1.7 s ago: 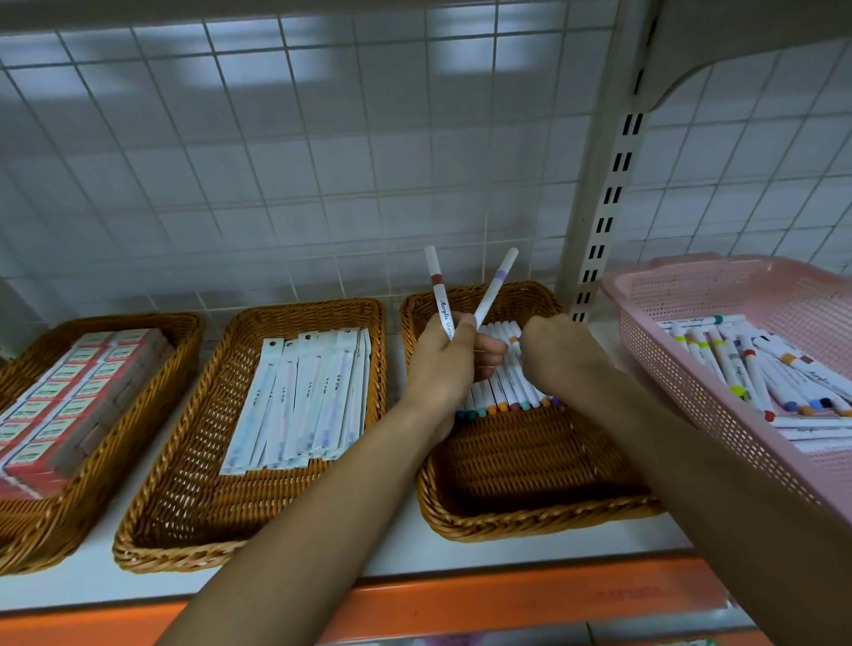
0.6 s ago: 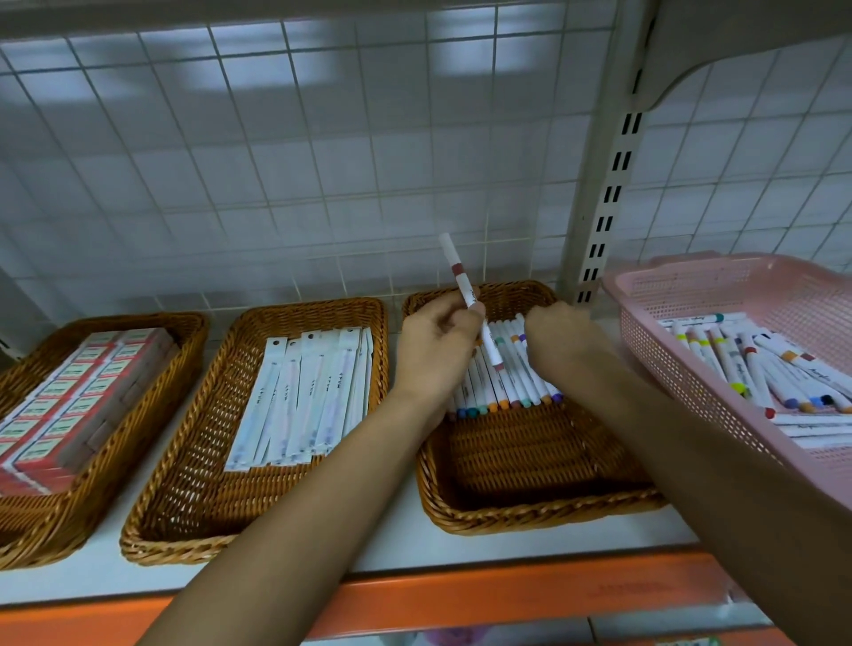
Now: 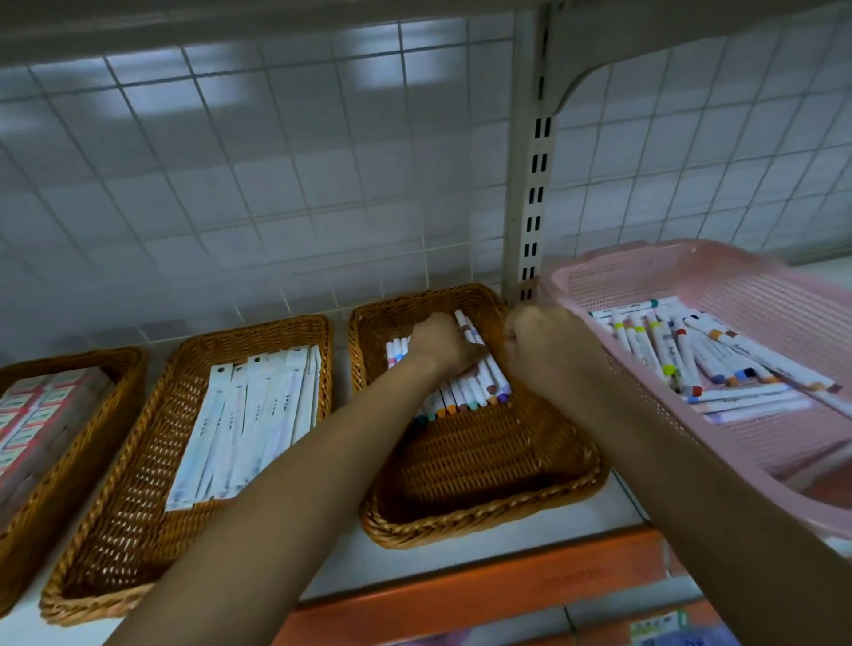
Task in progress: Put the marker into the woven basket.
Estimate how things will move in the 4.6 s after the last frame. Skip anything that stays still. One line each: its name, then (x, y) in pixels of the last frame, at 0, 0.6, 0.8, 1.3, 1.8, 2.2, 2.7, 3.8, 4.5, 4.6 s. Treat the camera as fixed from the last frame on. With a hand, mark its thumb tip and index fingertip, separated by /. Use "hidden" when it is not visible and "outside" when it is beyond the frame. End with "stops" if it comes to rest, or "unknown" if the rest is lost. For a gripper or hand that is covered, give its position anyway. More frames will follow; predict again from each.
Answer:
bunch of white markers: hidden hidden hidden hidden hidden (771, 290) (629, 293) (422, 348) stops
left hand: (487, 343)/(460, 351) (540, 273)/(542, 258) (623, 287)/(617, 249) (720, 363)/(686, 336) (689, 359)/(657, 331) (755, 260)/(718, 300) (610, 238)/(622, 253) (450, 334)/(451, 340) (434, 335)/(442, 333) (436, 333)/(445, 327)
right hand: (510, 336)/(507, 334) (567, 292)/(554, 293) (638, 292)/(636, 277) (772, 372)/(757, 328) (800, 399)/(776, 361) (793, 321)/(778, 272) (666, 240)/(649, 253) (470, 331)/(470, 336) (455, 324)/(456, 340) (446, 321)/(441, 337)

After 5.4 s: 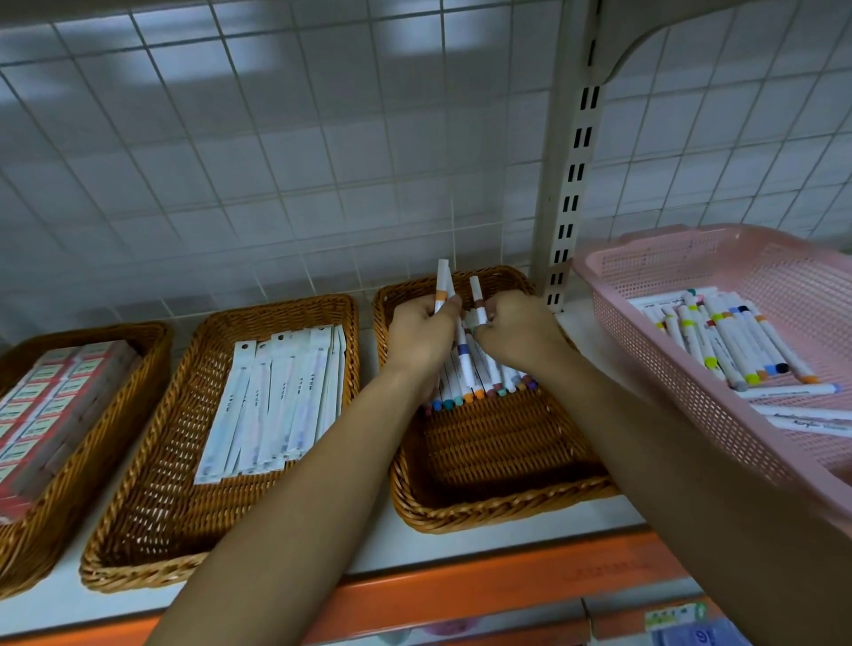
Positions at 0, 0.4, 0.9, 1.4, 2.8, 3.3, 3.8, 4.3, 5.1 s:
bunch of white markers: (450, 324) (449, 326) (448, 319) (455, 344) hidden hidden hidden hidden hidden
white marker with navy band: hidden hidden hidden hidden (494, 287) (482, 277) (488, 345) hidden hidden
left hand: (454, 294)/(468, 313) (451, 301)/(464, 317) (457, 283)/(456, 320) (458, 299)/(433, 291) (476, 312)/(461, 323) (486, 306)/(477, 275) (482, 349)/(459, 347) (499, 399)/(479, 344) (504, 354)/(491, 314)
right hand: (474, 325)/(484, 328) (484, 310)/(478, 310) (466, 327)/(481, 307) (468, 336)/(478, 324) (501, 279)/(483, 268) (480, 263)/(475, 264) (488, 293)/(469, 293) (495, 373)/(486, 340) (504, 362)/(494, 316)

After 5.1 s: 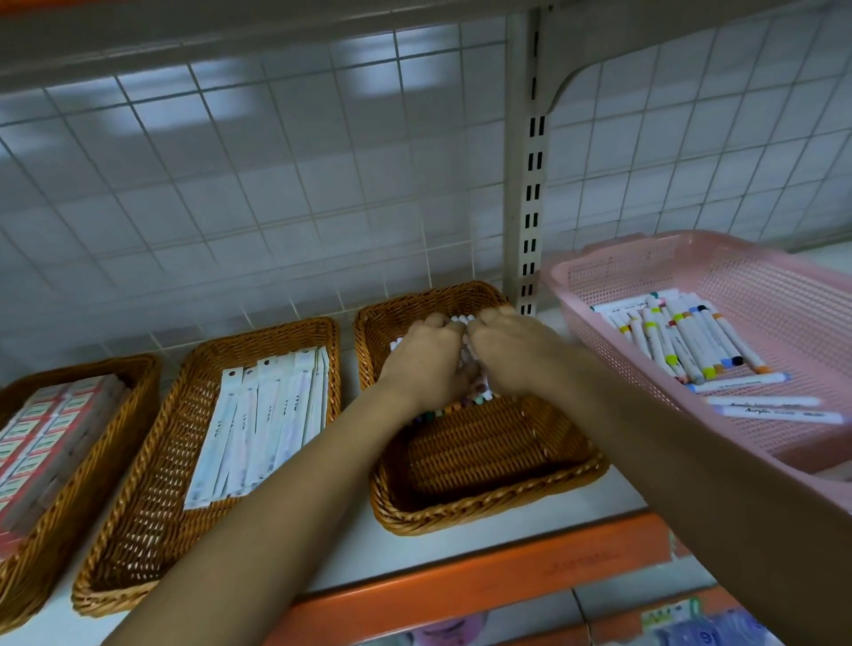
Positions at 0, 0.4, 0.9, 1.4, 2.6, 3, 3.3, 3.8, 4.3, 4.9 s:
white marker with light blue band: hidden hidden hidden hidden (703, 276) (626, 244) (530, 260) (398, 295) (394, 315) (390, 312)
white marker with orange band: hidden hidden hidden hidden hidden (672, 279) (538, 337) (411, 359) (406, 368) (411, 363)
white marker with lime band: hidden hidden hidden hidden (802, 373) (739, 348) (613, 307) (438, 306) (449, 340) (442, 377)
left hand: (478, 363)/(465, 326) (586, 300)/(576, 294) (692, 354)/(662, 355) (688, 348)/(659, 338) (709, 273)/(678, 318) (640, 248)/(660, 261) (542, 258)/(569, 278) (439, 301)/(438, 311) (403, 314)/(422, 315) (403, 313)/(412, 308)
right hand: (478, 370)/(467, 328) (588, 307)/(593, 285) (716, 347)/(695, 334) (720, 353)/(717, 333) (723, 308)/(719, 328) (650, 271)/(650, 297) (586, 255)/(583, 257) (447, 302)/(444, 322) (442, 342)/(452, 344) (439, 355)/(437, 343)

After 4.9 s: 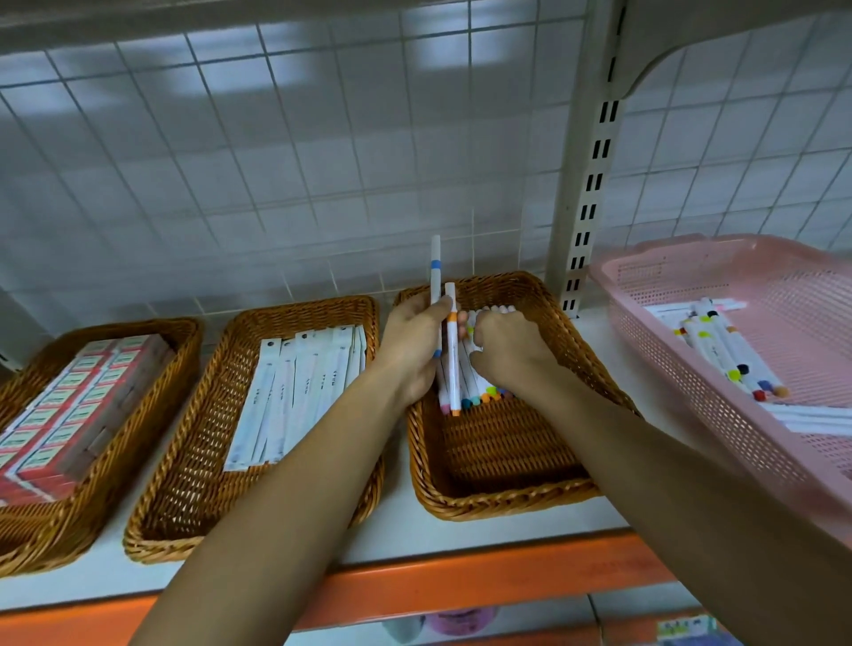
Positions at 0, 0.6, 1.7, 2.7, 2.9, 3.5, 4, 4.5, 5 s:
white marker with orange band: (453, 349) (478, 329) hidden hidden hidden hidden hidden hidden hidden
white marker with lime band: hidden hidden hidden hidden hidden hidden hidden (728, 340) (726, 295)
white marker with black band: hidden hidden hidden hidden hidden hidden hidden (750, 341) (765, 315)
white marker with tan band: hidden hidden hidden hidden hidden hidden hidden (772, 386) (815, 363)
left hand: (448, 299)/(458, 294) (442, 296)/(452, 287) (471, 342)/(460, 334) (499, 393)/(481, 354) (508, 388)/(482, 345) (675, 306)/(668, 278) (689, 352)/(681, 345) (691, 344)/(723, 347) (724, 304)/(703, 331)
right hand: (478, 344)/(476, 332) (470, 333)/(466, 320) (485, 345)/(466, 334) (516, 387)/(492, 337) (513, 383)/(493, 334) (689, 313)/(677, 281) (727, 358)/(734, 358) (725, 377)/(742, 368) (735, 321)/(752, 337)

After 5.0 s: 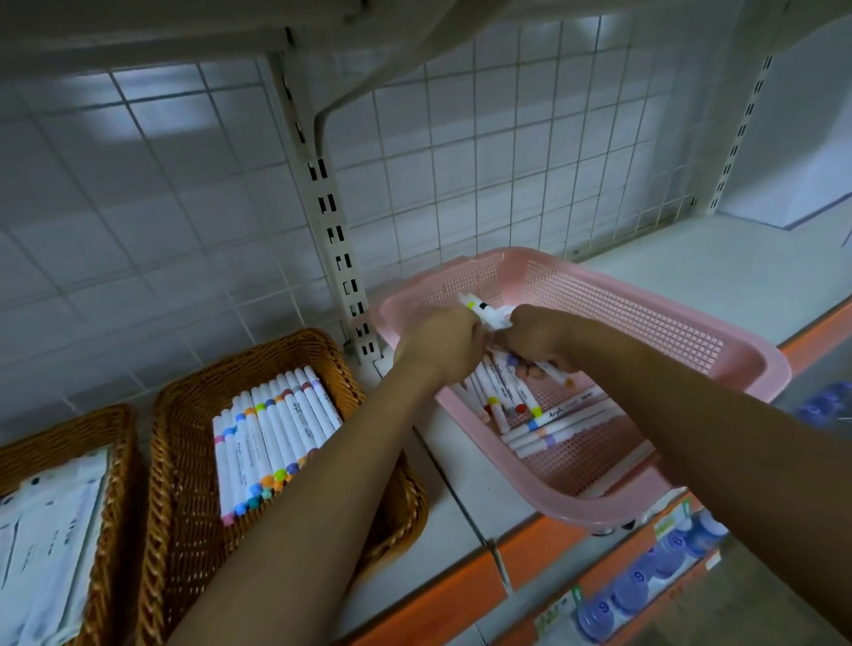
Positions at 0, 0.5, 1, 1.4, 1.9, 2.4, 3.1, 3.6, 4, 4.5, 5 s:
white marker with lime band: (475, 316) (390, 267) (203, 357) (219, 452) (211, 487) (211, 487) (211, 487) (211, 487) hidden hidden hidden
white marker with black band: (506, 326) (407, 271) (272, 333) (236, 369) (226, 385) (237, 364) (233, 408) (250, 451) hidden hidden hidden
white marker with tan band: (543, 362) (437, 381) (314, 403) (251, 423) (237, 431) (218, 436) (223, 468) hidden hidden hidden hidden
left hand: (477, 323)/(469, 351) (414, 268)/(437, 285) (239, 347)/(258, 372) (224, 418)/(198, 403) (213, 419)/(216, 396) (232, 419)/(211, 414) (228, 383)/(225, 393) (234, 407)/(219, 415) (234, 522)/(226, 456) (239, 521)/(224, 448) (259, 503)/(237, 446)
right hand: (489, 336)/(501, 349) (406, 325)/(408, 330) (260, 365)/(268, 379) (239, 387)/(245, 406) (222, 400)/(231, 412) (237, 377)/(239, 403) (233, 407)/(231, 422) (250, 407)/(242, 417) (239, 480)/(217, 445) (247, 506)/(220, 441) (271, 479)/(240, 415)

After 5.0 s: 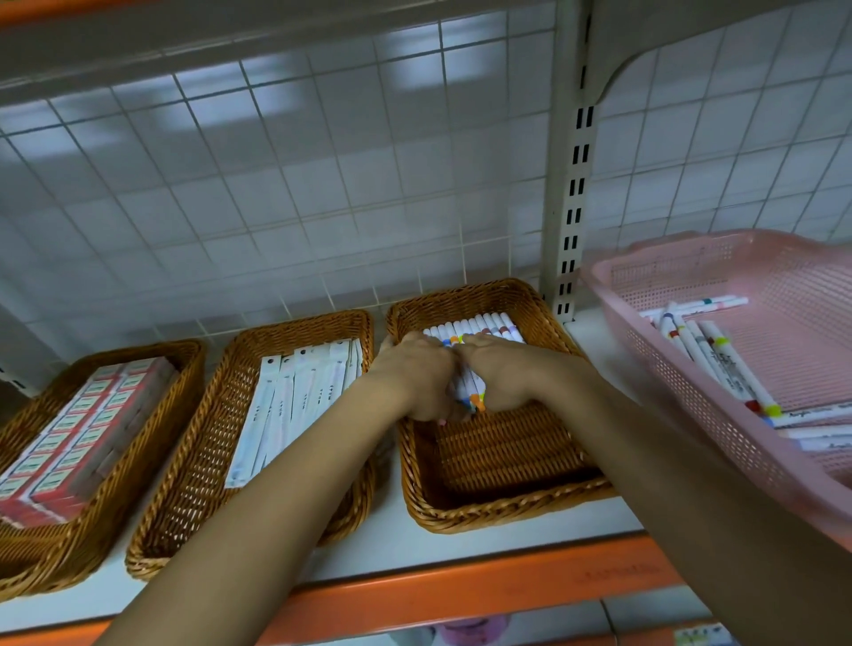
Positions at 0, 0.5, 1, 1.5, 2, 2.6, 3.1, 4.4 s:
bunch of white markers: hidden hidden (778, 433) (770, 417) (791, 358) (659, 276) (494, 294) (437, 308)
left hand: (466, 414)/(447, 364) (609, 297)/(597, 275) (801, 368)/(753, 337) (739, 386)/(715, 392) (753, 331)/(756, 340) (668, 267)/(682, 284) (504, 301)/(512, 321) (472, 312)/(445, 317)
right hand: (475, 399)/(451, 339) (614, 314)/(611, 307) outside/(841, 425) (849, 430)/(820, 422) (841, 351)/(802, 339) (704, 275)/(714, 244) (505, 319)/(492, 266) (525, 314)/(522, 313)

